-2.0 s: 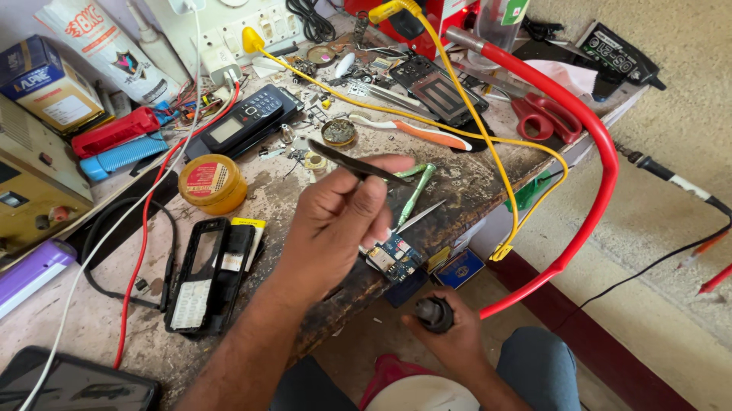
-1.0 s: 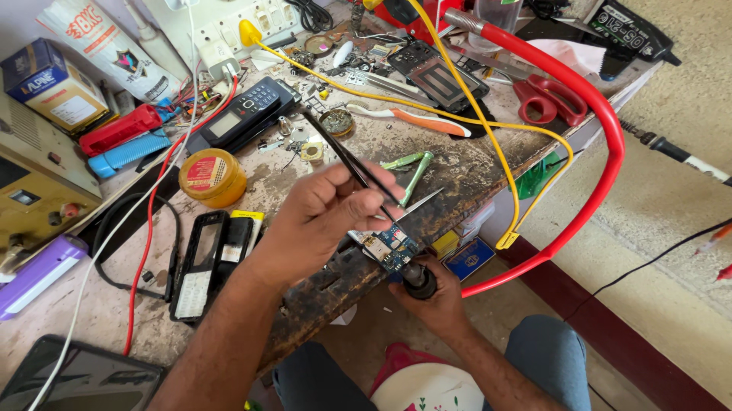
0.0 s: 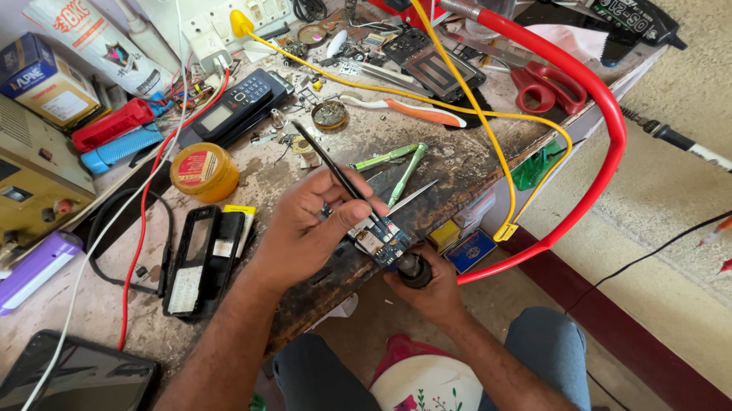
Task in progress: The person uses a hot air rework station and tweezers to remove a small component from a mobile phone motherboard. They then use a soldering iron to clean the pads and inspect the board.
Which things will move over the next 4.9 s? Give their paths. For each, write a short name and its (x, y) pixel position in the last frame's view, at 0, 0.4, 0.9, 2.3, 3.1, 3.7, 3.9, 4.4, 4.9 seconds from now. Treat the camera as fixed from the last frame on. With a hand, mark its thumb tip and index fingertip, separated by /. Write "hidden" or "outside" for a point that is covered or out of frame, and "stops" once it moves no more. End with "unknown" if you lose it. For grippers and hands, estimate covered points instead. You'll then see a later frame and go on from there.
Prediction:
black tweezers: (339, 176) (340, 172) (344, 177) (356, 187) (357, 190) (359, 191) (358, 190) (363, 190) (358, 185)
left hand: (364, 209)/(367, 196) (361, 204)/(365, 185) (365, 208)/(368, 192) (375, 220)/(377, 204) (378, 219)/(377, 209) (381, 222)/(384, 199) (380, 221)/(382, 188) (381, 220)/(379, 211) (378, 216)/(375, 205)

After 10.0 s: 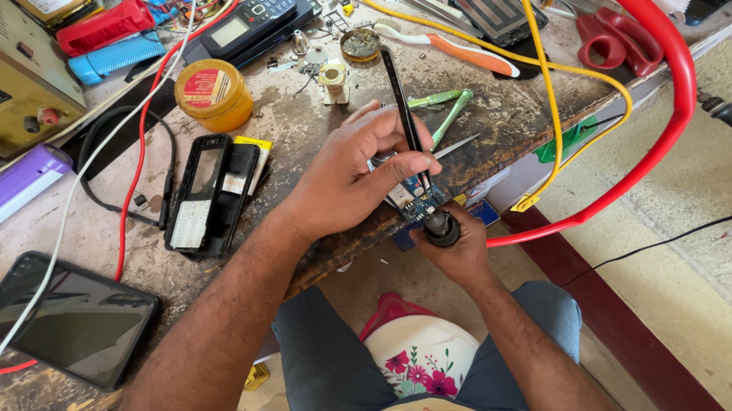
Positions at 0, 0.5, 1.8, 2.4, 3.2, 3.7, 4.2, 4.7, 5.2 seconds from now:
black tweezers: (407, 119) (409, 120) (413, 131) stops
left hand: (424, 161)/(420, 149) (424, 164)/(421, 150) (429, 170)/(424, 160) (428, 170)/(426, 159) (431, 174)/(426, 163) stops

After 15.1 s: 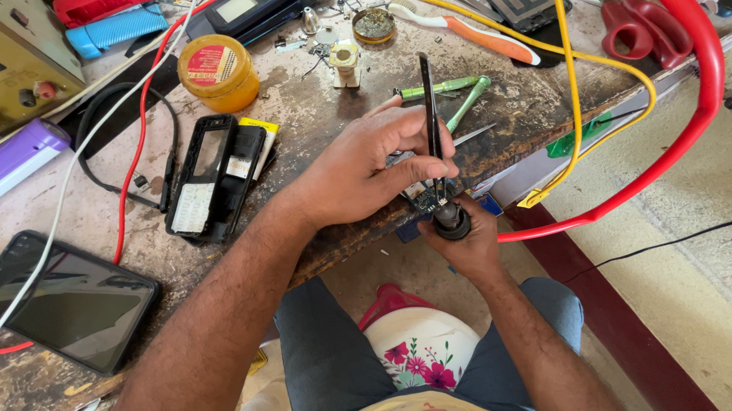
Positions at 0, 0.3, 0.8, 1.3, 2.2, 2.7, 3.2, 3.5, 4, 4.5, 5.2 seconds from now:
black tweezers: (433, 128) (430, 121) (433, 126) (434, 128) (433, 128) (435, 131) (412, 98) (401, 163) (384, 260) (394, 249) (403, 256)
left hand: (444, 173)/(440, 157) (441, 168)/(438, 153) (446, 172)/(439, 160) (447, 172)/(438, 159) (447, 170)/(439, 158) (446, 174)/(440, 160) (439, 148)/(442, 132) (404, 189)/(391, 159) (419, 250)/(408, 233) (431, 230)/(418, 217) (443, 238)/(434, 222)

